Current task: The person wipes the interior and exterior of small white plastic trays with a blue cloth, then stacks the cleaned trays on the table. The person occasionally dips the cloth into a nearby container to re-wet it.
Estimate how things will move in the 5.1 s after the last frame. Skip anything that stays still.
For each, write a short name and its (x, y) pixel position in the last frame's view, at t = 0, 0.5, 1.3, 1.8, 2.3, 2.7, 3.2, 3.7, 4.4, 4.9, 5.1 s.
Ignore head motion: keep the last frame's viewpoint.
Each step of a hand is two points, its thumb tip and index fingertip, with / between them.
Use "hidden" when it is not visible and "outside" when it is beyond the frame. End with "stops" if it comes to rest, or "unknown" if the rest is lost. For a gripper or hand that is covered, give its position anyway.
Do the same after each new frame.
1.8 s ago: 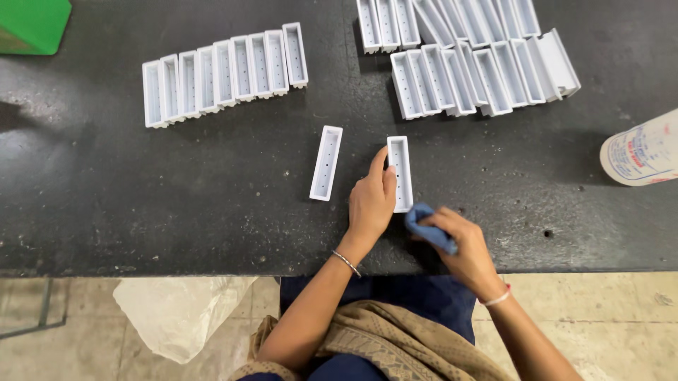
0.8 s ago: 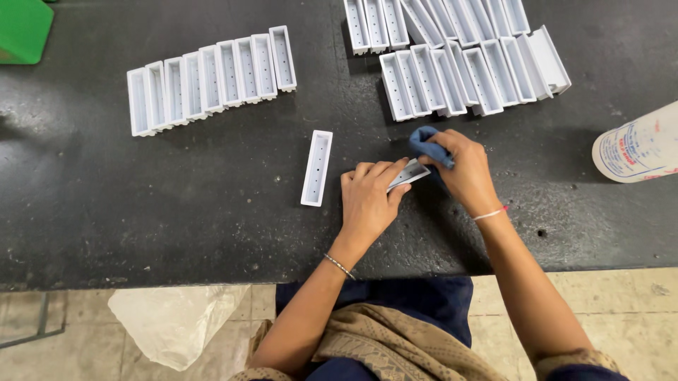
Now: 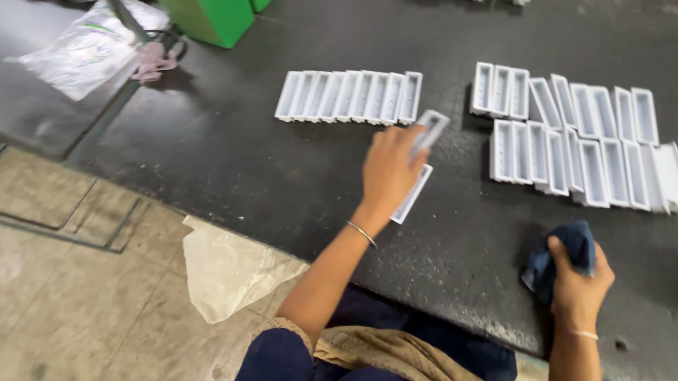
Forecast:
blue cloth: (559, 257) (567, 255) (557, 261) (482, 203) (443, 189) (447, 177) (437, 253) (509, 232) (478, 230) (456, 236) (471, 205)
white plastic tray: (424, 138) (243, 105) (229, 59) stops
white plastic tray: (412, 194) (412, 194) (412, 194) (425, 202) (421, 197) (421, 195) (418, 193) (432, 207) (432, 202) (447, 206) (444, 206)
left hand: (424, 154)/(422, 129) (255, 110)/(239, 95) (303, 106)/(298, 97) (421, 193)/(419, 170) (420, 186)/(417, 159) (422, 187)/(420, 158) (420, 181)/(419, 156) (440, 219)/(453, 194) (431, 223)/(447, 207) (437, 211)/(440, 187) (434, 210)/(442, 188)
right hand: (552, 243)/(566, 239) (557, 242)/(569, 243) (549, 244)/(558, 246) (467, 194)/(484, 183) (426, 187)/(442, 173) (432, 173)/(447, 164) (417, 257)/(430, 248) (492, 220)/(507, 215) (458, 234)/(472, 216) (437, 238)/(455, 231) (453, 202)/(474, 198)

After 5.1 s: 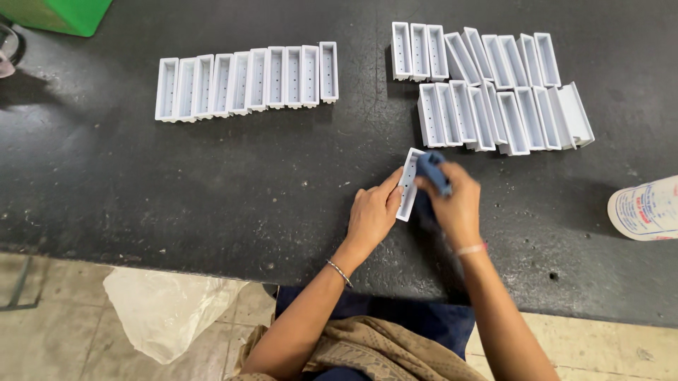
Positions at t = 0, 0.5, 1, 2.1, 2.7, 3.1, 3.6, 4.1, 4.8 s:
blue cloth: (431, 178) (412, 228) (477, 209) (474, 169) (482, 207) (478, 211) (463, 191) (391, 154) (385, 162)
white plastic tray: (409, 184) (407, 181) (405, 192) (393, 180) (355, 94) (338, 61) (337, 61) (337, 61) (344, 45)
bunch of white plastic trays: (310, 74) (310, 74) (310, 74) (310, 74) (310, 74) (310, 74) (310, 74) (305, 59) (321, 39)
left hand: (400, 189)/(402, 166) (400, 187)/(401, 165) (398, 209)/(405, 178) (395, 189)/(389, 163) (368, 123)/(368, 93) (357, 82)/(350, 50) (349, 100)/(335, 61) (349, 90)/(337, 62) (352, 77)/(344, 50)
right hand: (415, 179)/(432, 171) (404, 239)/(405, 228) (462, 202)/(471, 195) (460, 164)/(478, 158) (473, 196)/(480, 195) (468, 199)/(476, 197) (451, 184)/(461, 179) (376, 151)/(385, 146) (371, 161)/(381, 157)

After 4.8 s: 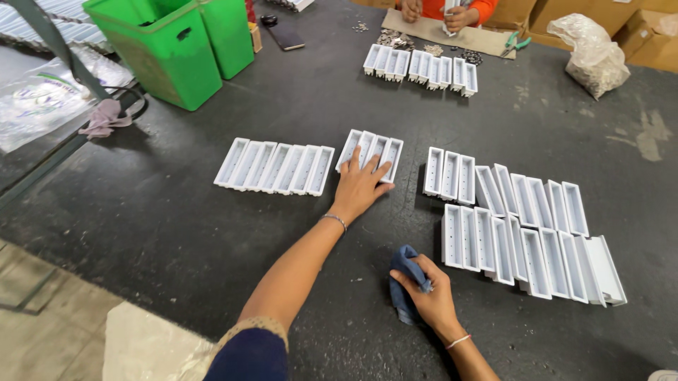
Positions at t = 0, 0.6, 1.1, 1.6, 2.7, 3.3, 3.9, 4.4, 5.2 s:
blue cloth: (407, 278) (409, 284) (413, 282) (408, 272) (401, 276) (397, 282) (395, 289) (401, 285) (402, 273)
white plastic tray: (390, 160) (389, 91) (382, 80) stops
bunch of white plastic trays: (370, 156) (373, 87) (365, 77) stops
bunch of white plastic trays: (299, 169) (299, 169) (299, 169) (299, 169) (304, 163) (391, 123) (410, 92) (406, 86) (406, 86)
left hand: (391, 187)/(389, 163) (393, 113)/(389, 96) (399, 102)/(402, 69) (331, 191)/(319, 158) (328, 193)/(323, 171) (404, 155)/(405, 138) (429, 117)/(424, 104) (414, 117)/(418, 86) (271, 186)/(264, 165)
right hand: (393, 273)/(404, 272) (394, 294)/(403, 286) (401, 285)/(411, 269) (396, 265)/(400, 261) (388, 268)/(397, 264) (384, 276)/(394, 273) (379, 294)/(390, 288) (389, 280)/(399, 276) (390, 263)/(396, 259)

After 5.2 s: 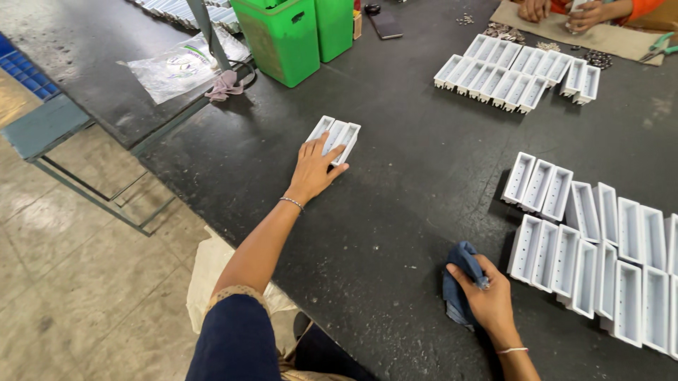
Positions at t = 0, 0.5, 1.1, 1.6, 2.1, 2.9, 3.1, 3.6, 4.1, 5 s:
blue cloth: (461, 279) (454, 281) (442, 284) (436, 283) (438, 281) (474, 272) (472, 273) (434, 270) (440, 254) (419, 291)
white plastic tray: (318, 134) (352, 127) (513, 117) (534, 101) (534, 91) (534, 91) hidden hidden hidden hidden
white plastic tray: (518, 177) (518, 177) (518, 177) (518, 177) (518, 177) (412, 250) (400, 268) (394, 257) (390, 256) (392, 252)
bunch of white plastic trays: (334, 140) (371, 135) (537, 121) (559, 99) (570, 86) (551, 103) hidden hidden hidden hidden
left hand: (346, 167)/(343, 145) (366, 164)/(369, 146) (513, 153)/(523, 138) (560, 134)/(563, 110) (547, 120)/(546, 101) (403, 257)/(404, 234) (403, 263)/(403, 239) (410, 263)/(416, 235) stops
right hand: (450, 267)/(458, 264) (441, 271)/(453, 265) (428, 278)/(442, 276) (421, 285)/(432, 281) (425, 273)/(437, 269) (458, 259)/(470, 254) (458, 259)/(476, 254) (421, 273)/(432, 260) (426, 255)/(443, 245) (414, 294)/(417, 287)

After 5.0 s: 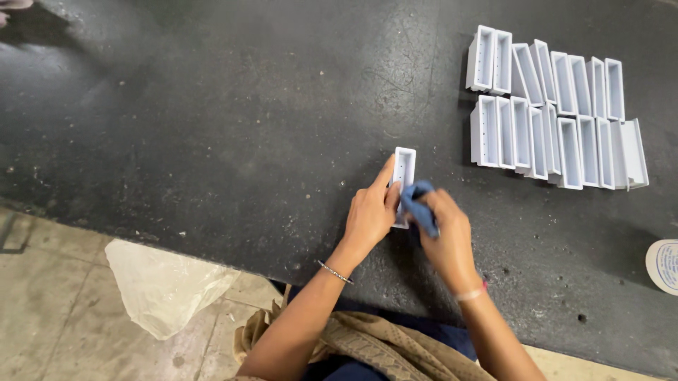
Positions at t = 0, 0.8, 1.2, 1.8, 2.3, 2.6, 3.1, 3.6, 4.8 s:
blue cloth: (418, 207) (418, 147) (415, 222) (488, 236) (455, 193) (456, 205) (459, 235) (450, 170) (456, 187)
white plastic tray: (403, 187) (402, 185) (400, 185) (421, 216) (420, 215) (417, 213) (434, 208) (430, 203) (427, 209)
left hand: (397, 186)/(393, 152) (393, 184)/(391, 154) (392, 179)/(389, 148) (409, 189)/(414, 173) (429, 217)/(428, 198) (428, 215)/(428, 196) (418, 205)/(409, 170) (415, 205)/(417, 177) (436, 212)/(434, 191)
right hand: (414, 211)/(416, 204) (412, 156)/(420, 149) (410, 229)/(412, 222) (474, 222)/(483, 219) (437, 199)/(454, 189) (438, 207)/(453, 197) (438, 233)/(457, 227) (434, 173)/(451, 163) (444, 196)/(457, 179)

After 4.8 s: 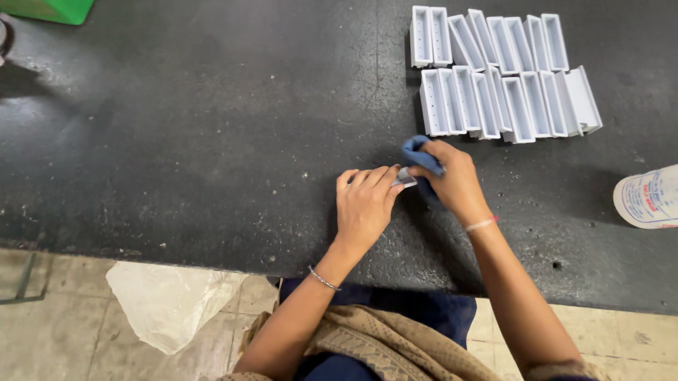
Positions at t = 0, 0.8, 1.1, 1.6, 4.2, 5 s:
blue cloth: (422, 160) (445, 207) (424, 192) (420, 205) outside outside
white plastic tray: (385, 181) (405, 178) (404, 179) (403, 178) (334, 168) (329, 169)
white plastic bottle: (649, 198) (649, 198) (649, 198) (649, 198) (673, 186) outside
left hand: (402, 186)/(397, 166) (396, 181)/(391, 159) (395, 183)/(396, 159) (395, 184)/(395, 158) (314, 165)/(321, 157) (309, 166)/(317, 158)
right hand: (412, 171)/(421, 152) (427, 203)/(440, 194) (405, 189)/(421, 180) (405, 198)/(416, 188) outside outside

